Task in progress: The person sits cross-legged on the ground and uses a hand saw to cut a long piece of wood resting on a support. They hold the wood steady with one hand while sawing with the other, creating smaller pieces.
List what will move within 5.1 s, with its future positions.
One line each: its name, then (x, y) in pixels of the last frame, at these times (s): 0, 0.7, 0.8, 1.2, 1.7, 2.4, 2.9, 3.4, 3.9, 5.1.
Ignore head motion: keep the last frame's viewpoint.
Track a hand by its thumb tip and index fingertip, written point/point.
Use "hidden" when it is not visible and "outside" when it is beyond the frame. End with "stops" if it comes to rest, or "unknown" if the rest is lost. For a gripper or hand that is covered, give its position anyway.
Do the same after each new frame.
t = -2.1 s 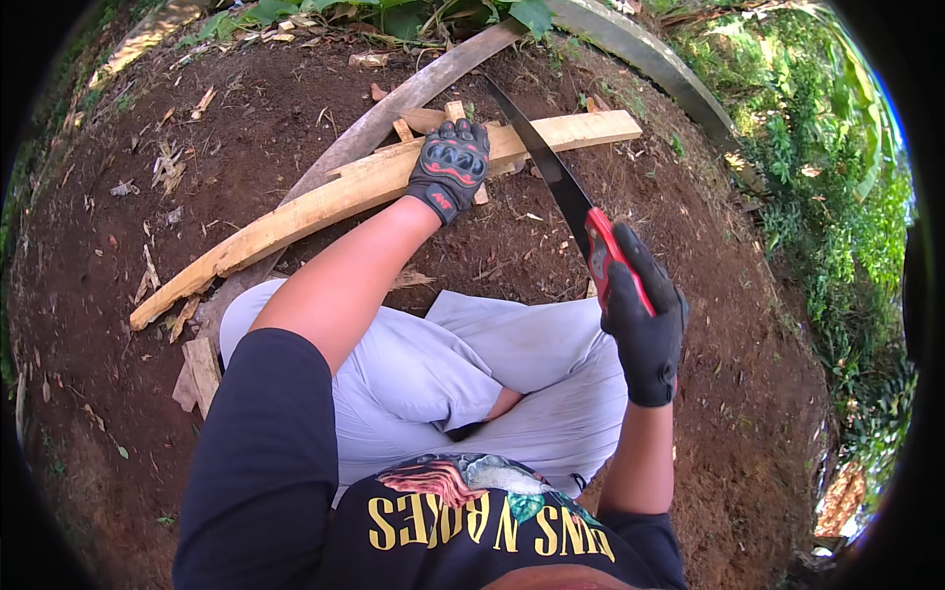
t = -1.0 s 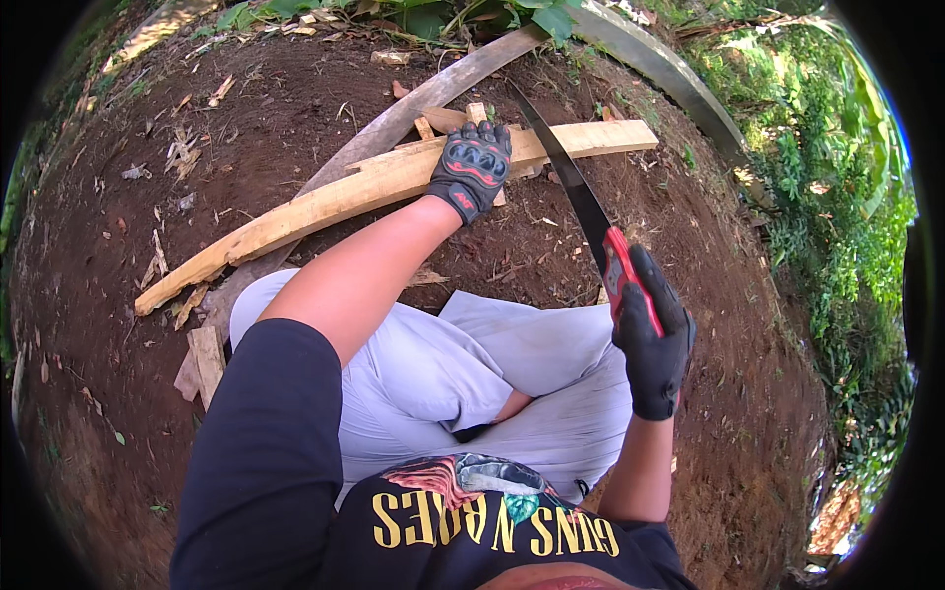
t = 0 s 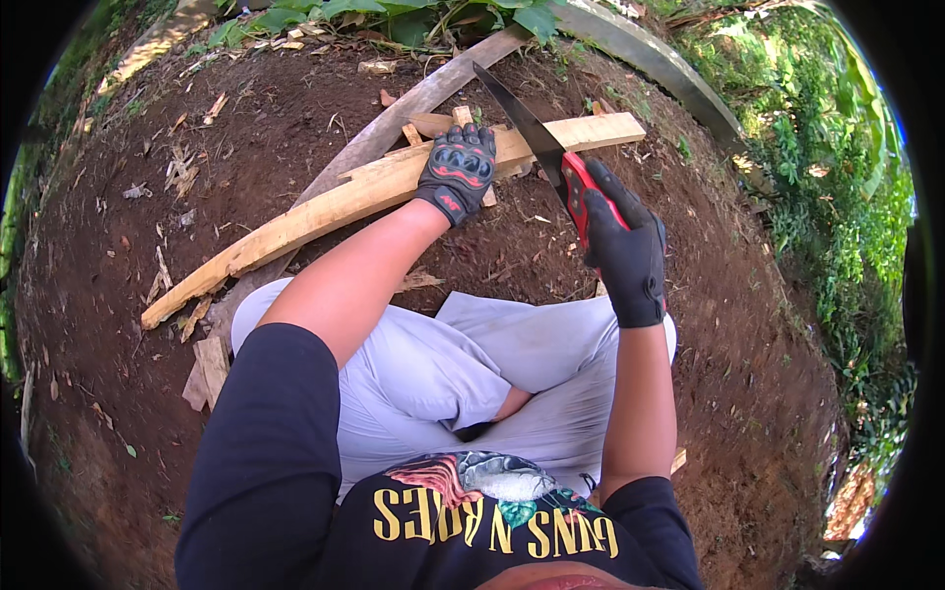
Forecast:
hand saw with red handle: (546, 150) (559, 187) (544, 149) (582, 248) (725, 162) (649, 153) (637, 150) (636, 153) (664, 148) (643, 146)
long pale wooden plank: (387, 184) (384, 184) (385, 183) (391, 170) (424, 145) (404, 175) stops
left hand: (479, 158)/(480, 131) (475, 163)/(476, 133) (479, 160)/(480, 133) (473, 163)/(473, 130) (473, 150)/(446, 132) (462, 175)/(436, 154) stops
right hand: (593, 203)/(598, 177) (601, 258)/(608, 227) (587, 216)/(595, 185) (611, 344)/(621, 309) (715, 216)/(730, 204) (658, 173)/(666, 164) (653, 166)/(653, 158) (651, 165)/(654, 158) (657, 167)/(669, 157) (663, 170)/(661, 154)

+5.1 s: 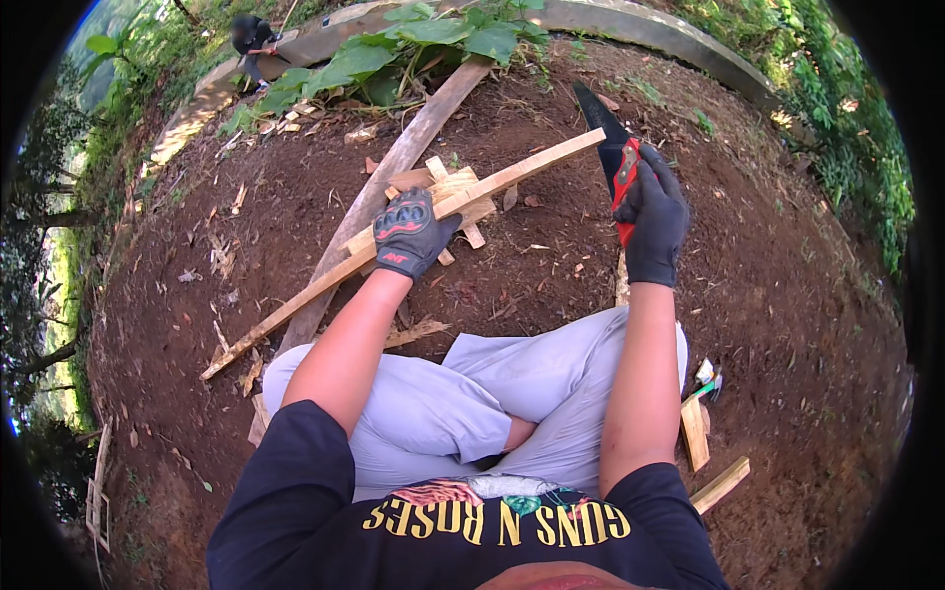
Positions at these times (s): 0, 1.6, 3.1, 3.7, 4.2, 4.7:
hand saw with red handle: (616, 146) (604, 153) (608, 163) (621, 159) (589, 169) (591, 166)
right hand: (643, 166)/(640, 148) (633, 166)/(631, 153) (662, 172)/(650, 160) (675, 175)/(661, 161) (643, 173)/(632, 163) (641, 179)/(630, 161)

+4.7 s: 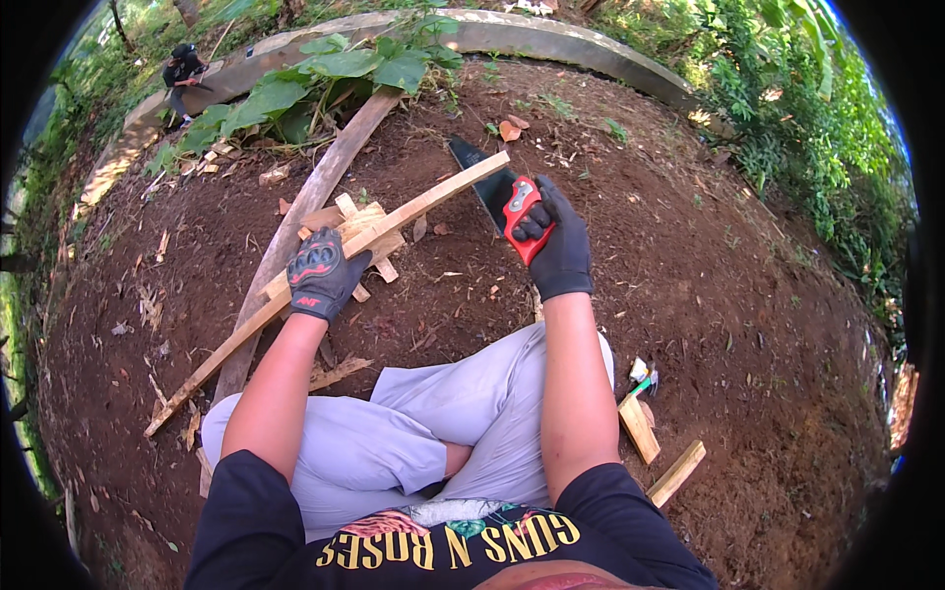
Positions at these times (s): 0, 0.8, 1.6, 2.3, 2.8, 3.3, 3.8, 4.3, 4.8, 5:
hand saw with red handle: (496, 189) (495, 189) (530, 179) (507, 194) (511, 194) (511, 190) (525, 179) (512, 191) stops
right hand: (547, 196)/(536, 178) (544, 195)/(534, 177) (574, 200)/(571, 177) (547, 198)/(542, 182) (543, 193)/(538, 180) (541, 191)/(536, 178) (553, 187)/(551, 174) (543, 187)/(537, 177) stops

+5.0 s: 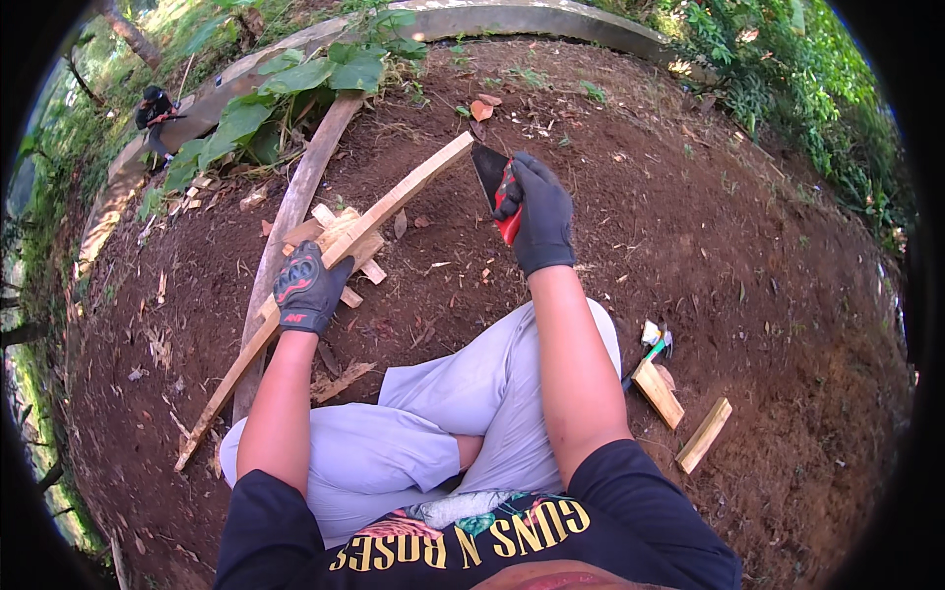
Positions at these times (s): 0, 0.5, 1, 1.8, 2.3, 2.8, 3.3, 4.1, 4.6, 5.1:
hand saw with red handle: (490, 173) (487, 173) (490, 174) (497, 178) (518, 163) (511, 167) (476, 97) (356, 194) (393, 236) (364, 204)
left hand: (347, 262)/(318, 256) (348, 263)/(318, 258) (347, 263)/(317, 257) (346, 263)/(315, 255) (344, 269)/(315, 258) (320, 286)/(297, 282) (350, 247)/(327, 230) (361, 238)/(340, 231) stops
right hand: (518, 163)/(514, 156) (512, 164)/(508, 155) (503, 169)/(502, 161) (509, 176)/(507, 170) (533, 166)/(531, 156) (533, 163)/(531, 153) (508, 176)/(512, 128) (414, 249)/(405, 199) (460, 304)/(454, 250) (419, 264)/(416, 216)

